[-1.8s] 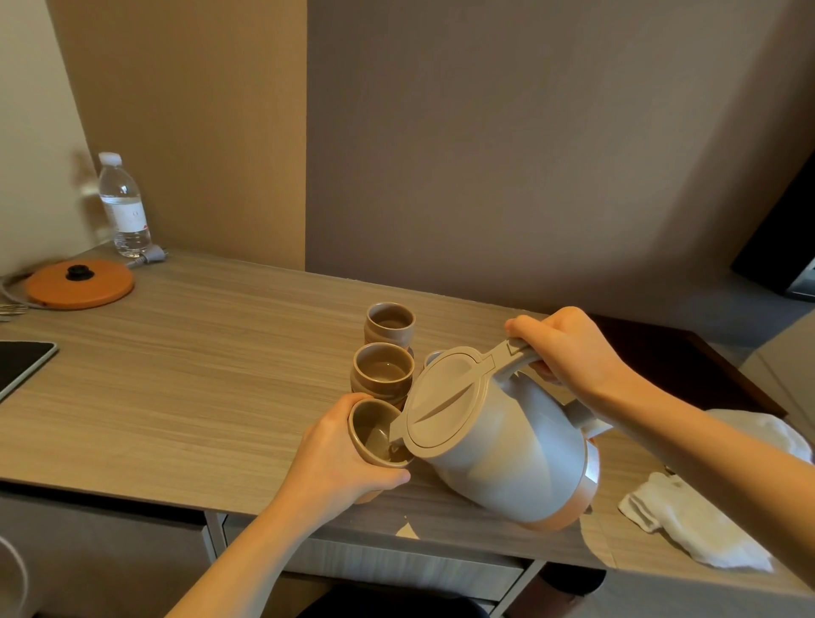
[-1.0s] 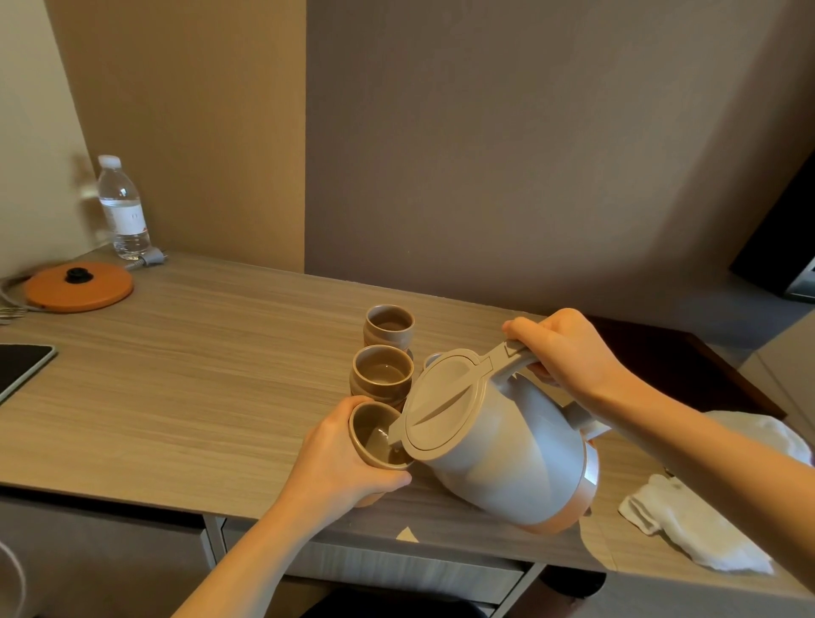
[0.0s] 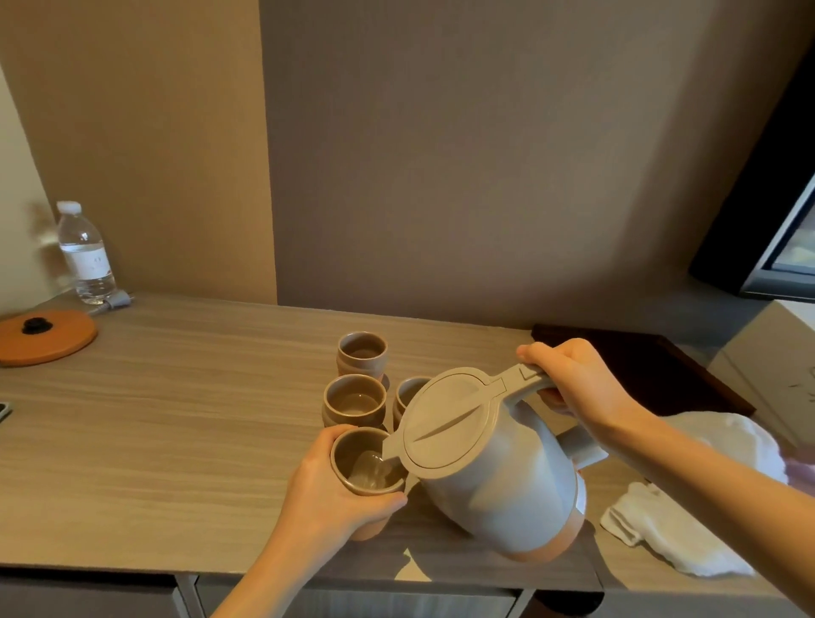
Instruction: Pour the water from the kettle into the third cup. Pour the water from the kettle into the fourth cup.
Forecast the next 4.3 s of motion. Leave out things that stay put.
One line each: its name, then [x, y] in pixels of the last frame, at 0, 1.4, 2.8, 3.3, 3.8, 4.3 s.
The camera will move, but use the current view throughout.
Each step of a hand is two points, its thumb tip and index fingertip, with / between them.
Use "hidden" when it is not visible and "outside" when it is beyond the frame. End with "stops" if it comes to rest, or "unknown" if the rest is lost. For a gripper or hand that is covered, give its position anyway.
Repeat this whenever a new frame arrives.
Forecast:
gray kettle with orange base: [494, 465] [545, 433] [548, 428] [545, 427] [540, 430] [531, 456]
ceramic cup with orange base: [368, 477] [434, 335] [422, 358] stops
ceramic cup with orange base: [362, 356] [362, 356] [362, 356] [375, 356] [362, 331] [346, 322]
left hand: [413, 499]/[368, 432] [465, 330]/[424, 297] [429, 336]/[412, 316] [387, 370]/[353, 336] [380, 343]/[341, 309] [369, 332]/[329, 281]
right hand: [516, 353]/[542, 395] [618, 360]/[609, 388] [611, 357]/[615, 388] [604, 352]/[606, 385] [600, 352]/[597, 386] [593, 367]/[602, 413]

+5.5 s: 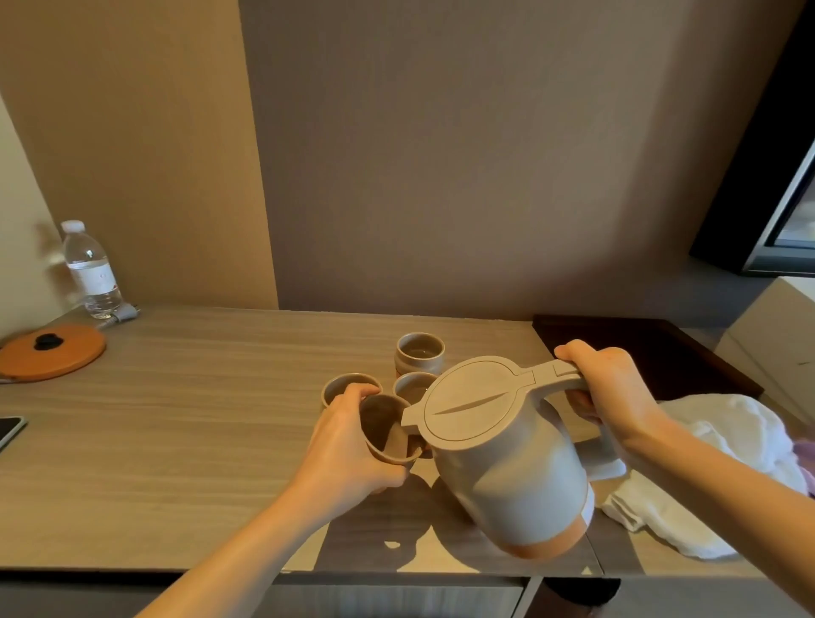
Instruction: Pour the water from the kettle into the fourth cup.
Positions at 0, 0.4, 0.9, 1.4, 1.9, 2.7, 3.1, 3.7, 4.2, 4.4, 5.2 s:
gray kettle with orange base: [504, 459] [500, 455] [487, 453] [471, 452] [462, 450] [456, 450] [452, 455] stops
ceramic cup with orange base: [387, 437] [377, 433] [361, 442] [350, 449] [345, 452] [337, 459] [336, 464] [335, 465] [333, 467] stops
left hand: [418, 467]/[387, 391] [411, 469]/[385, 391] [399, 481]/[371, 396] [388, 488]/[358, 408] [383, 490]/[353, 408] [376, 497]/[347, 414] [377, 504]/[347, 422] [375, 506]/[345, 424] [376, 506]/[346, 427] stops
right hand: [555, 347]/[553, 393] [539, 345]/[540, 390] [508, 336]/[516, 382] [484, 335]/[513, 373] [469, 334]/[501, 369] [448, 334]/[476, 371] [440, 338]/[469, 378] [436, 338]/[468, 377] [434, 337]/[464, 374] [431, 337]/[462, 384] [424, 339]/[452, 379]

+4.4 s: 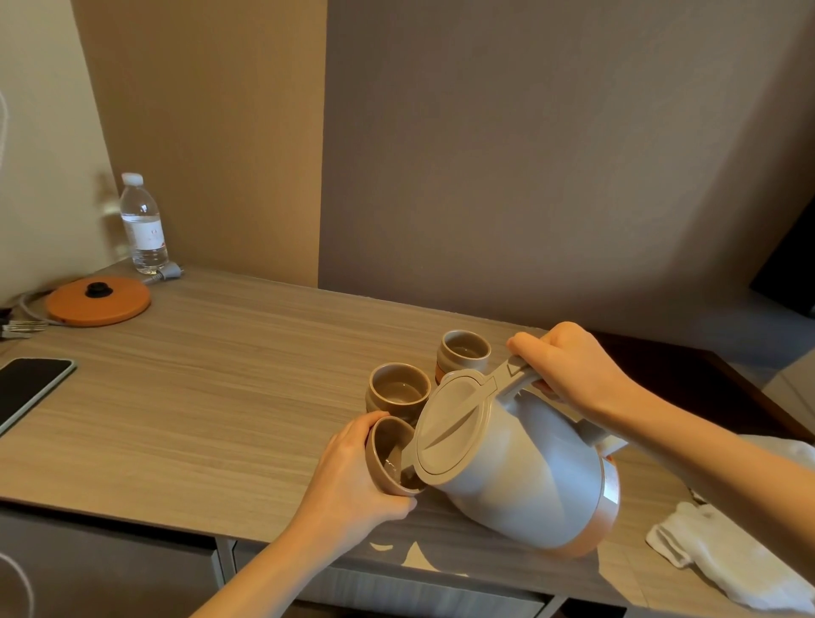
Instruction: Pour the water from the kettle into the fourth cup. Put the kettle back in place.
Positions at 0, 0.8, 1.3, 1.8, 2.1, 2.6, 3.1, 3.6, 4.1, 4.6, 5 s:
gray kettle with orange base: [516, 463] [515, 464] [518, 465] [524, 457] [530, 458] [538, 453] [544, 450] [548, 450] [552, 457] [569, 448] [590, 433]
ceramic cup with orange base: [390, 460] [389, 462] [393, 463] [397, 460] [401, 462] [405, 465] [409, 467] [412, 468] [416, 466] [432, 437] [450, 401]
left hand: [422, 506]/[399, 419] [424, 508]/[399, 422] [427, 509]/[401, 420] [433, 508]/[408, 421] [440, 510]/[414, 428] [449, 508]/[412, 426] [454, 505]/[413, 429] [457, 504]/[415, 428] [461, 498]/[414, 423] [477, 467]/[426, 390] [489, 419]/[441, 356]
right hand: [506, 340]/[542, 393] [499, 340]/[529, 386] [498, 342]/[531, 387] [503, 336]/[533, 376] [503, 331]/[547, 371] [505, 327]/[552, 368] [511, 327]/[561, 362] [517, 323]/[564, 360] [548, 325]/[584, 374] [619, 328]/[636, 373] [678, 327]/[678, 368]

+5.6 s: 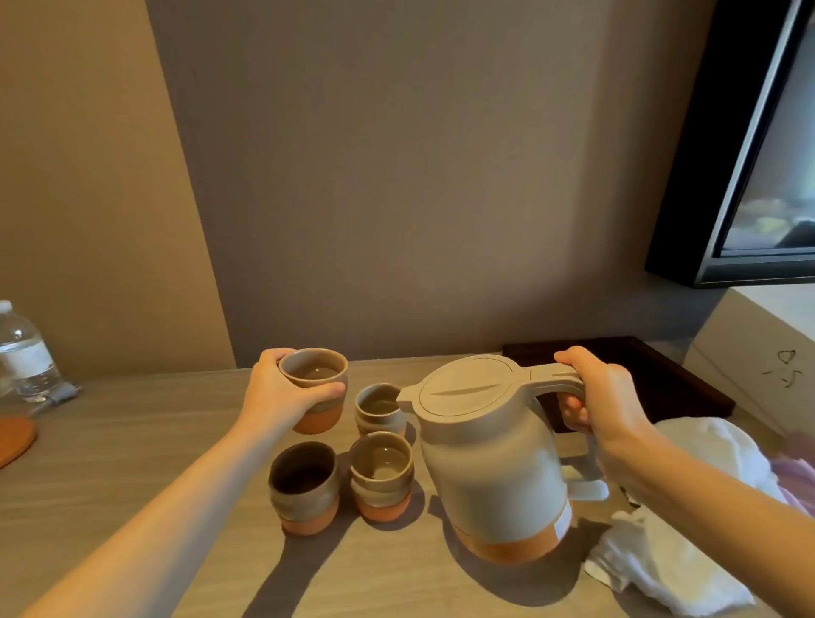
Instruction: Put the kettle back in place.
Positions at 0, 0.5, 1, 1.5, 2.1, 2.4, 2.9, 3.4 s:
gray kettle with orange base: [492, 459] [483, 450] [472, 445] [494, 447] [498, 439] [477, 433] [474, 440] [472, 433]
ceramic cup with orange base: [315, 387] [323, 406] [319, 413] stops
left hand: [344, 382]/[298, 347] [344, 407]/[311, 380] [335, 425]/[301, 390] [380, 379]/[375, 366] [540, 441]/[430, 357] [501, 424]/[429, 368] [494, 437]/[434, 385] [491, 438]/[437, 383]
right hand: [555, 352]/[545, 387] [544, 357]/[533, 386] [537, 355]/[526, 382] [576, 356]/[563, 385] [573, 364]/[564, 388] [540, 366]/[538, 391] [536, 381]/[533, 400] [533, 373]/[527, 396]

